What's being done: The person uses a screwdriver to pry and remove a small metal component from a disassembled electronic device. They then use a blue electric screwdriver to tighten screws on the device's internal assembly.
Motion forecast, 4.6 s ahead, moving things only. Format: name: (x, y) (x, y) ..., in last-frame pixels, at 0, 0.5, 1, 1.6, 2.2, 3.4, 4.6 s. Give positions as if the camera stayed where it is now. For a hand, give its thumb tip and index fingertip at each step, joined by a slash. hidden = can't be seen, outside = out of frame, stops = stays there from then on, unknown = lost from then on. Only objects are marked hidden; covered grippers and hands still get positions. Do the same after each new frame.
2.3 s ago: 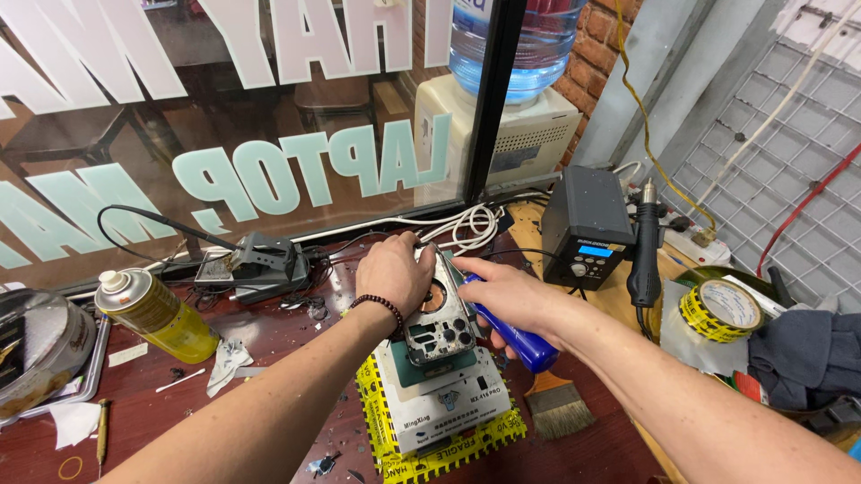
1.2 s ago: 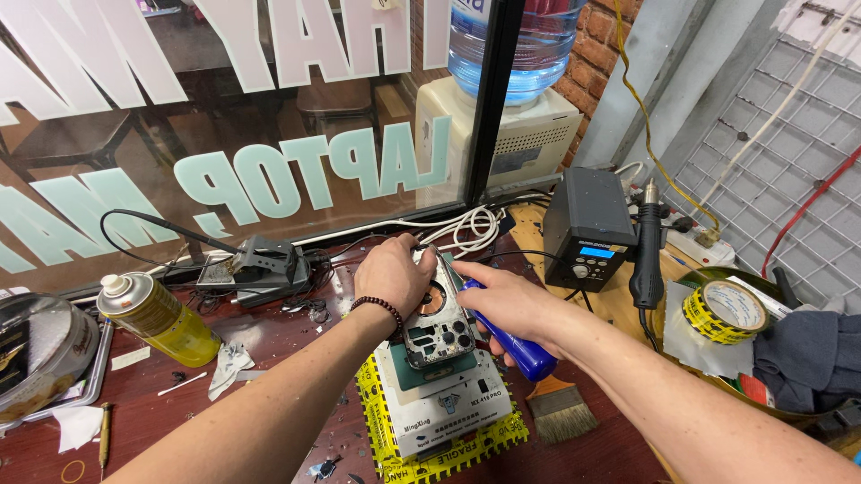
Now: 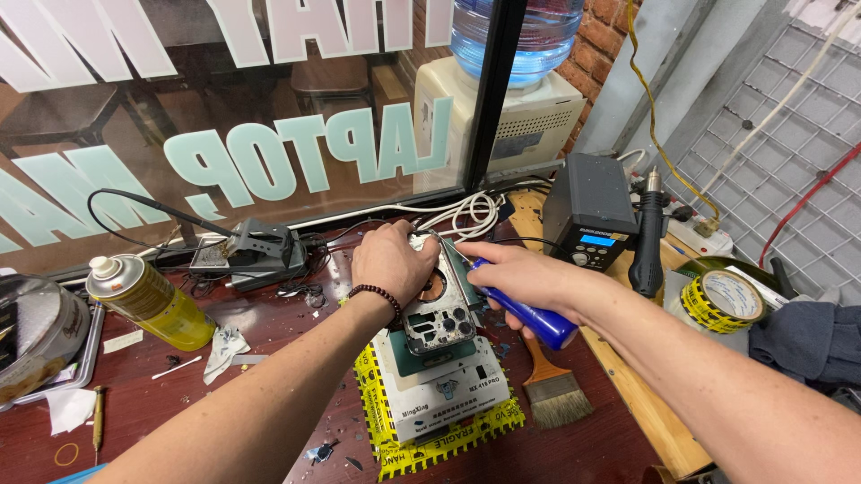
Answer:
blue electric screwdriver: (525, 308) (541, 285) (544, 293) (564, 302) (534, 297) (523, 305) (540, 270)
left hand: (433, 239)/(409, 233) (433, 241)/(408, 234) (436, 242)/(407, 239) (406, 284)/(406, 276) (255, 282)/(250, 304) (427, 251)/(368, 227) (432, 248)/(373, 233)
right hand: (470, 278)/(457, 246) (487, 271)/(463, 240) (495, 288)/(468, 258) (514, 294)/(460, 271) (474, 271)/(462, 241) (466, 282)/(447, 251) (483, 268)/(451, 241)

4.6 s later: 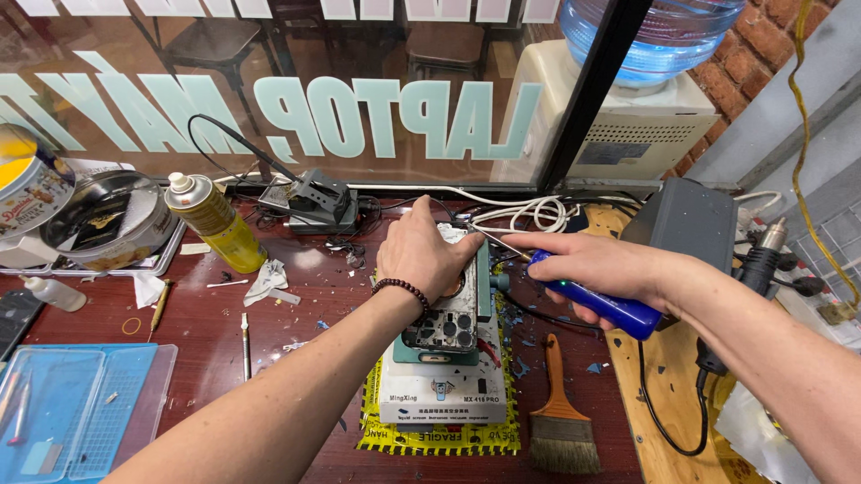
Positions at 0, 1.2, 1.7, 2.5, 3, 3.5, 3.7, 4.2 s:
blue electric screwdriver: (592, 296) (602, 280) (589, 267) (607, 290) (607, 288) (599, 292) (605, 292) (612, 316)
left hand: (483, 240)/(430, 209) (483, 243)/(435, 220) (485, 243)/(433, 215) (483, 246)/(437, 212) (485, 252)/(434, 203) (486, 251)/(434, 205) (487, 250)/(437, 206) (478, 257)/(451, 224)
right hand: (527, 275)/(504, 238) (538, 269)/(506, 234) (527, 261)/(493, 230) (538, 277)/(505, 238) (542, 278)/(506, 240) (538, 279)/(506, 238) (542, 283)/(504, 246) (554, 287)/(532, 250)

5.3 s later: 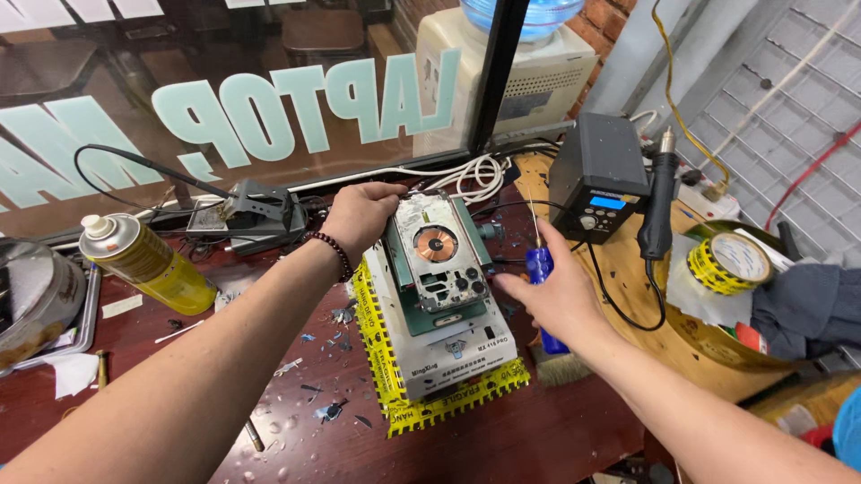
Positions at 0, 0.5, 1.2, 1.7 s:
blue electric screwdriver: (545, 293) (556, 309) (531, 290) (536, 334)
disassembled phone chassis with copper coil: (439, 251) (440, 236) (436, 227) (437, 228)
green rotating phone clamp: (441, 298) (438, 275) (430, 281) (432, 282)
left hand: (397, 200)/(405, 194) (381, 268)/(366, 259) (476, 275)/(442, 187) (479, 268)/(429, 177)
right hand: (498, 282)/(537, 222) (516, 282)/(539, 242) (503, 267)/(524, 215) (502, 305)/(520, 246)

